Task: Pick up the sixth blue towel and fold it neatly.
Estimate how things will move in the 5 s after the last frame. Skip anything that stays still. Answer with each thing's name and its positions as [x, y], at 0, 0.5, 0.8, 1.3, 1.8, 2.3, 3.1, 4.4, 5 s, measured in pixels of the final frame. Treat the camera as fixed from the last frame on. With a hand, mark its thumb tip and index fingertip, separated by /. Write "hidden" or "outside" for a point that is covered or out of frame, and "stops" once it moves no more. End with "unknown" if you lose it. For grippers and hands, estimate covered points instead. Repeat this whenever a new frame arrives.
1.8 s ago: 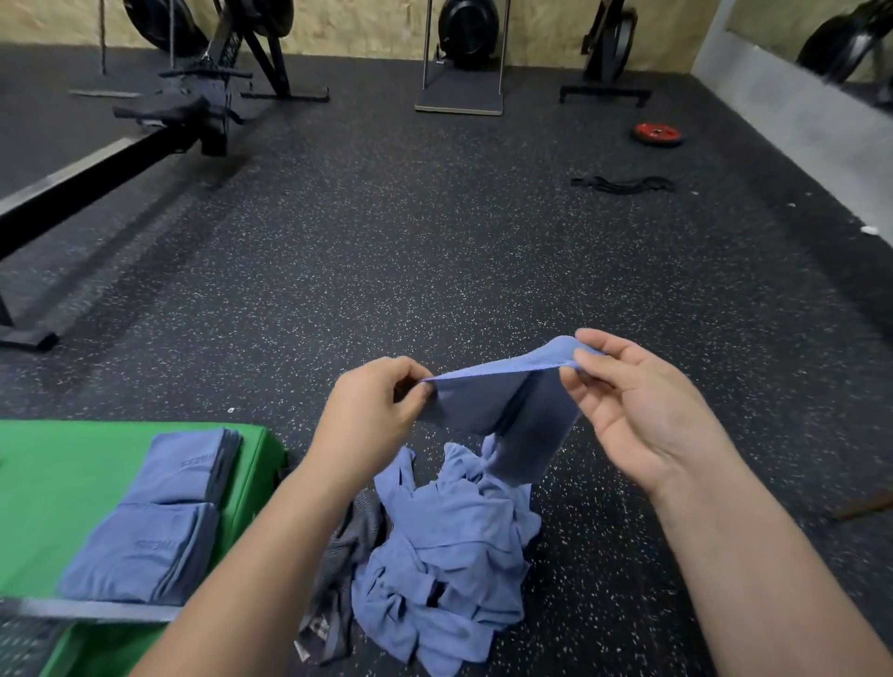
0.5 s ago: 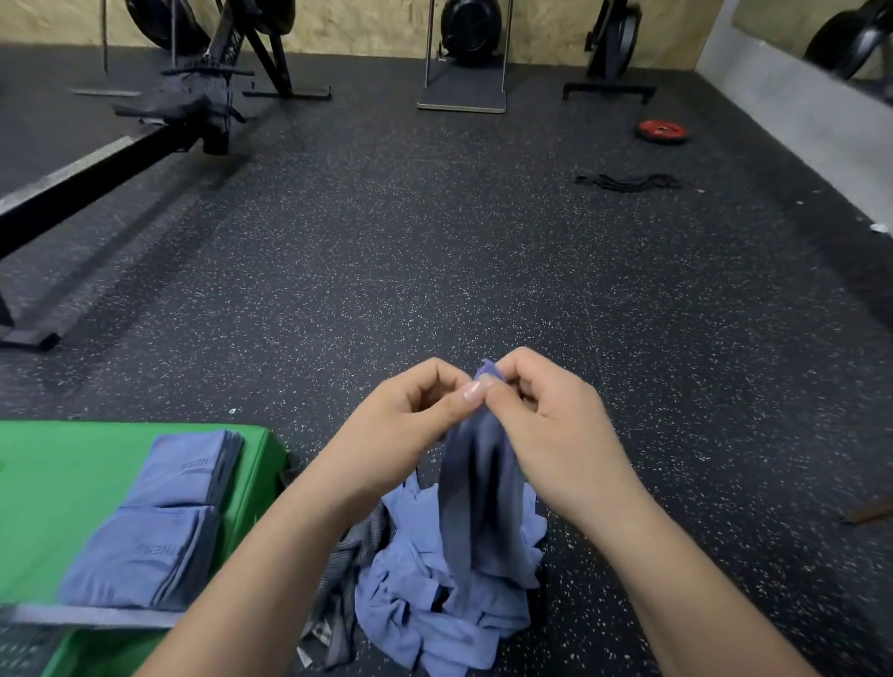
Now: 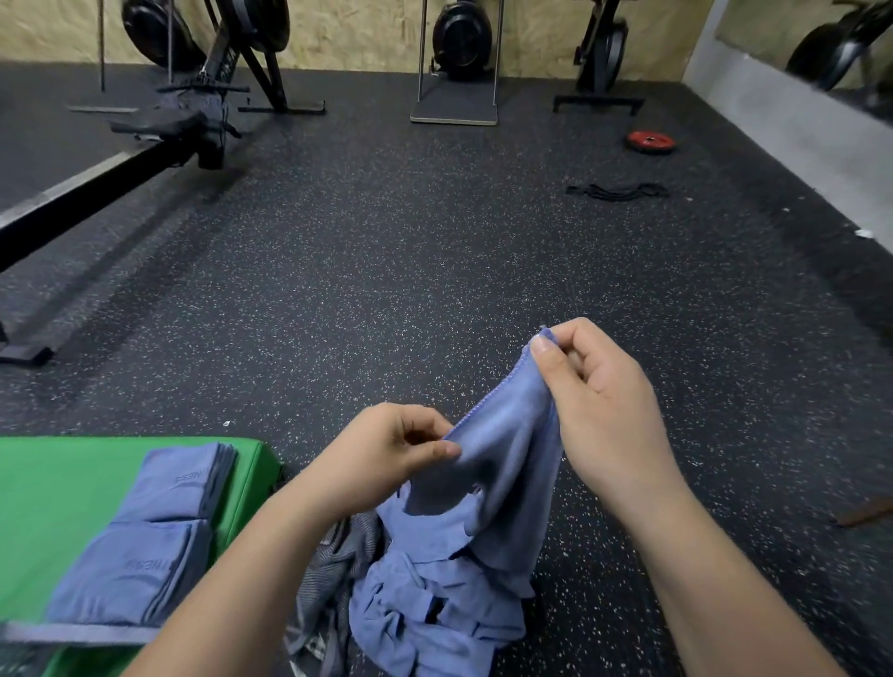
blue towel with FITNESS lettering: [505, 454] [520, 416] [509, 415] [461, 466] [445, 484] [442, 467] [440, 455] [456, 440] [457, 478]
left hand: [452, 448]/[449, 455] [373, 400]/[379, 397] [368, 360]/[364, 379] [450, 382]/[435, 399] [439, 383]/[453, 387] [433, 378]/[439, 354] [406, 374]/[412, 371] [385, 370]/[375, 337] [450, 391]/[445, 375]
right hand: [540, 339]/[538, 368] [622, 298]/[606, 321] [633, 297]/[617, 325] [475, 384]/[480, 398] [457, 397]/[455, 407] [470, 402]/[435, 372] [459, 437]/[490, 444] [528, 369]/[540, 333] [465, 397]/[471, 414]

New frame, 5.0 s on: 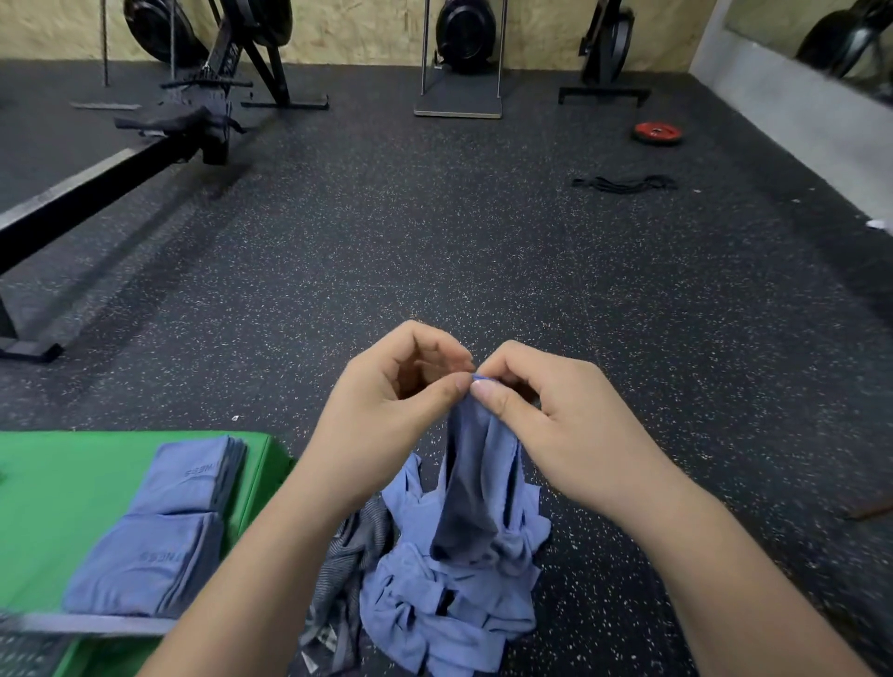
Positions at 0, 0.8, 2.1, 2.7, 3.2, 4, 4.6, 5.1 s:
blue towel with FITNESS lettering: [476, 468] [518, 466] [539, 430] [517, 427] [497, 489] [513, 406] [514, 421] [517, 522]
left hand: [467, 380]/[463, 364] [519, 414]/[506, 418] [491, 434]/[474, 450] [473, 387]/[463, 409] [485, 414]/[477, 438] [471, 432]/[454, 444] [447, 396]/[435, 415] [466, 441]/[453, 452]
right hand: [482, 386]/[489, 403] [538, 362]/[536, 377] [583, 306]/[595, 345] [532, 347]/[536, 341] [479, 443]/[495, 440] [578, 324]/[569, 330] [518, 390]/[526, 332] [473, 458]/[488, 450]

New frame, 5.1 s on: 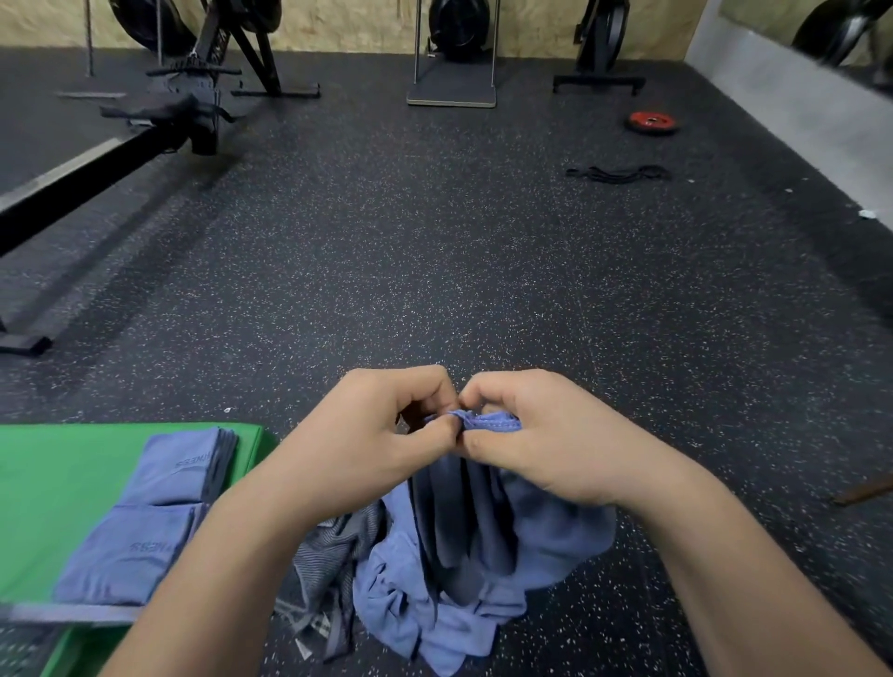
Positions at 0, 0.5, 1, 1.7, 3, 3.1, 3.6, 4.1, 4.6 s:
blue towel with FITNESS lettering: [500, 505] [498, 445] [507, 451] [494, 381] [505, 359] [506, 353] [502, 359] [507, 377] [461, 472]
left hand: [450, 426]/[436, 436] [437, 419]/[414, 433] [442, 437]/[420, 427] [375, 364]/[359, 374] [317, 326]/[327, 324] [315, 325]/[325, 322] [313, 324]/[317, 312] [345, 332]/[345, 339] [450, 392]/[442, 402]
right hand: [456, 443]/[471, 435] [508, 375]/[519, 379] [508, 370]/[521, 378] [571, 336]/[581, 343] [628, 318]/[632, 332] [627, 317]/[631, 332] [623, 317]/[628, 331] [599, 326]/[606, 333] [486, 389]/[478, 382]

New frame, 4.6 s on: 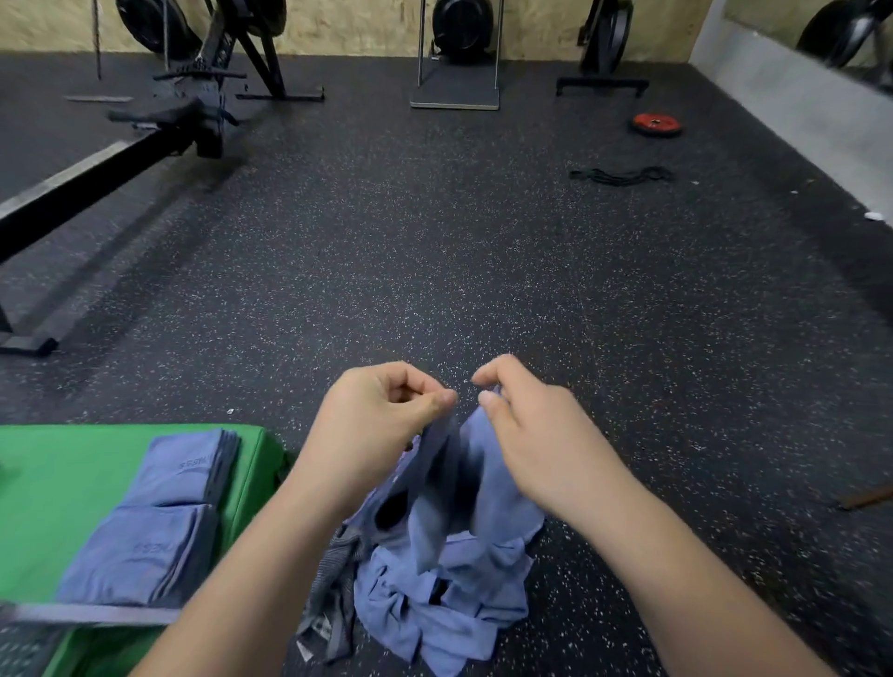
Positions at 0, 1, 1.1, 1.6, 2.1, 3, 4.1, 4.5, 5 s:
blue towel with FITNESS lettering: [460, 475] [443, 455] [444, 451] [475, 435] [474, 420] [482, 398] [478, 473] [522, 415] [540, 403]
left hand: [449, 394]/[442, 405] [449, 391]/[469, 377] [443, 389]/[468, 376] [436, 388]/[442, 378] [454, 389]/[432, 402] [394, 348]/[392, 366] [463, 403]/[451, 394] [480, 441]/[453, 430] [472, 448]/[454, 414]
right hand: [486, 391]/[478, 384] [473, 396]/[456, 374] [468, 393]/[459, 384] [488, 347]/[497, 363] [490, 354]/[488, 364] [551, 314]/[546, 325] [459, 394]/[469, 400] [540, 318]/[540, 330] [602, 278]/[600, 292]

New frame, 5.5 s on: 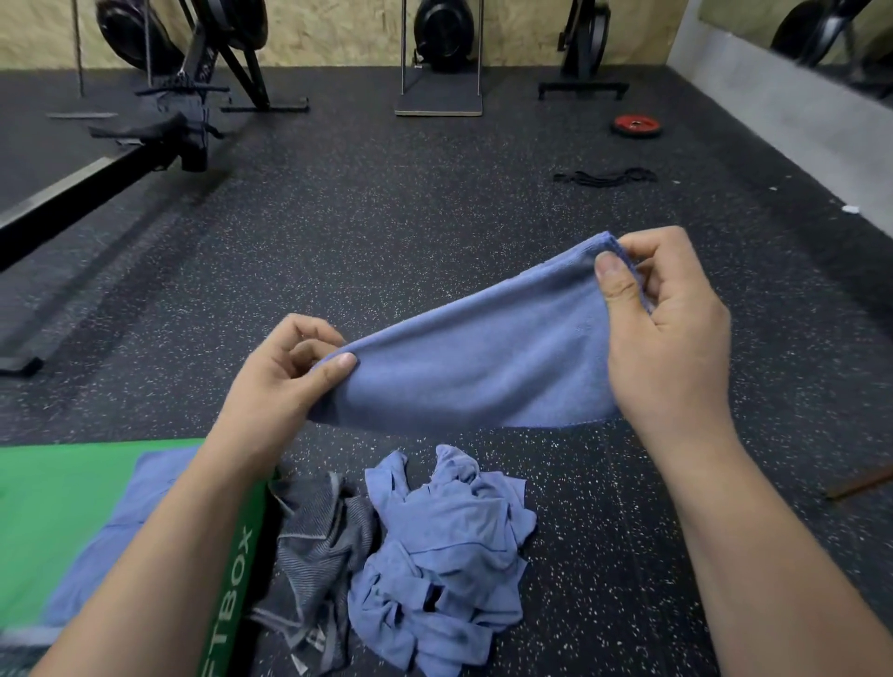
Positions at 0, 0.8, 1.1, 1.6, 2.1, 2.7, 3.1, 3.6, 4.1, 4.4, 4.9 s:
blue towel with FITNESS lettering: [491, 356] [505, 372] [512, 371] [536, 394] [541, 387] [517, 353] [475, 338] [442, 351] [441, 379] [427, 431] [418, 442]
left hand: [358, 357]/[341, 350] [374, 397]/[347, 396] [382, 402]/[351, 398] [431, 498]/[438, 503] [440, 492]/[411, 482] [377, 396]/[353, 420] [328, 357]/[301, 322] [274, 306]/[278, 326] [305, 322]/[310, 334] [388, 350]/[389, 358] [412, 365]/[419, 369]
right hand: [612, 259]/[610, 272] [625, 265]/[622, 278] [643, 261]/[638, 271] [631, 264]/[630, 274] [653, 255]/[646, 263] [652, 256]/[647, 263] [631, 266]/[631, 265] [617, 265]/[616, 273] [587, 284]/[589, 296] [484, 348]/[493, 357] [434, 371]/[451, 375]

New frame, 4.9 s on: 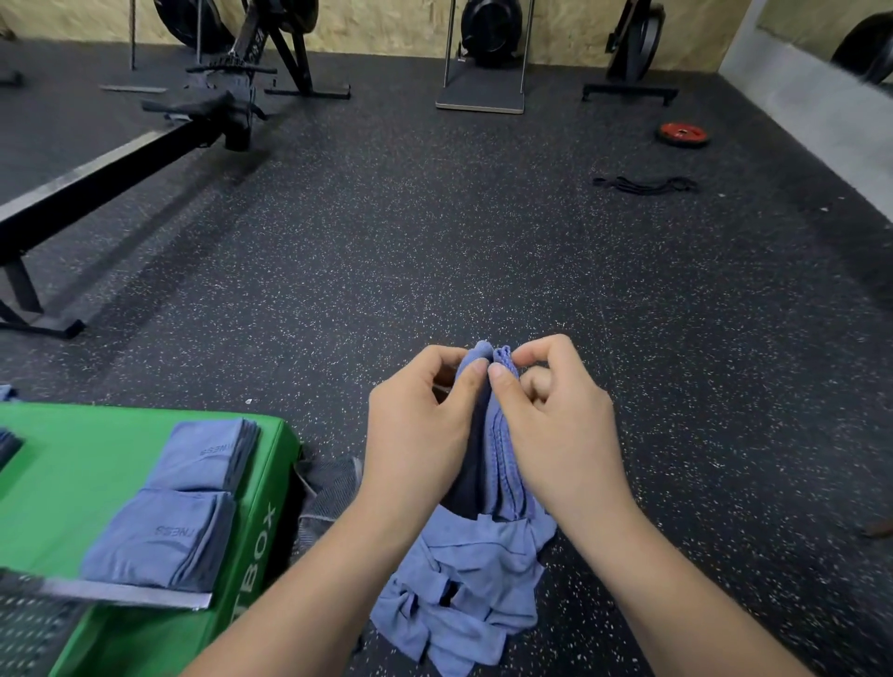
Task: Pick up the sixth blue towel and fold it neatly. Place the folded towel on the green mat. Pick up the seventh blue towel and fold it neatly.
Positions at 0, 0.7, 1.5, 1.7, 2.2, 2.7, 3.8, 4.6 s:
blue towel with FITNESS lettering: [488, 440] [460, 418] [431, 368] [382, 381] [229, 458] [192, 449] stops
left hand: [476, 361]/[482, 365] [450, 398]/[474, 348] [393, 320]/[403, 326] [372, 386]/[369, 348] [216, 442]/[209, 431] [171, 431]/[166, 425] [357, 487]/[357, 475] [408, 537]/[403, 534]
right hand: [499, 368]/[517, 375] [475, 415]/[515, 309] [470, 317]/[486, 338] [418, 330]/[434, 360] [271, 472]/[276, 449] [226, 463]/[228, 440] [385, 502]/[378, 491] [440, 493]/[448, 496]

